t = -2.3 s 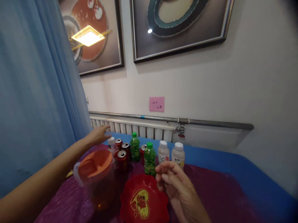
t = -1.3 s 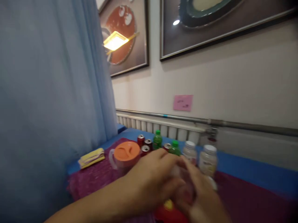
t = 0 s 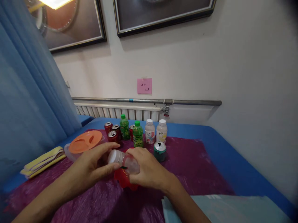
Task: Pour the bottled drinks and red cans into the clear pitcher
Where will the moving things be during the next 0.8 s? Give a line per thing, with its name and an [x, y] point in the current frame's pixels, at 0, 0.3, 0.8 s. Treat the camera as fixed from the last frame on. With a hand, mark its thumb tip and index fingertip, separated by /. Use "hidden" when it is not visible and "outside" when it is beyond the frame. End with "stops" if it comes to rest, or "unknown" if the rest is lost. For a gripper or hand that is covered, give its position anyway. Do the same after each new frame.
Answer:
clear bottle with red label: [128, 163] [123, 162] [135, 155]
white bottle cap: [114, 158] [104, 156] [112, 197]
left hand: [121, 162]/[119, 151] [111, 152]/[101, 161] [118, 198]/[115, 192]
right hand: [128, 175]/[124, 158] [129, 173]/[124, 156] [129, 160]/[134, 145]

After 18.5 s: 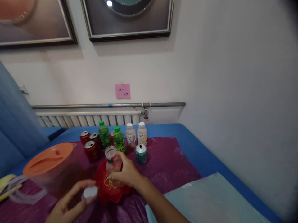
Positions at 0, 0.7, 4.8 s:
clear bottle with red label: [114, 167] [112, 168] [152, 133]
white bottle cap: hidden [105, 155] [152, 120]
right hand: [108, 179]/[113, 155] [108, 181]/[110, 158] [155, 140]/[158, 133]

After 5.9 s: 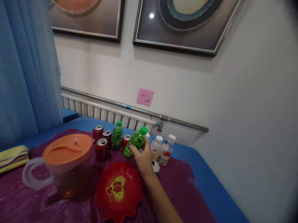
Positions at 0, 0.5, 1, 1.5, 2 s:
green bottle with green cap: [136, 143] [125, 178] [120, 183] [118, 184] [116, 183]
right hand: [131, 146]/[138, 137] [130, 186]/[129, 162] [122, 202]/[120, 168] [121, 200]/[117, 174] [120, 202]/[117, 175]

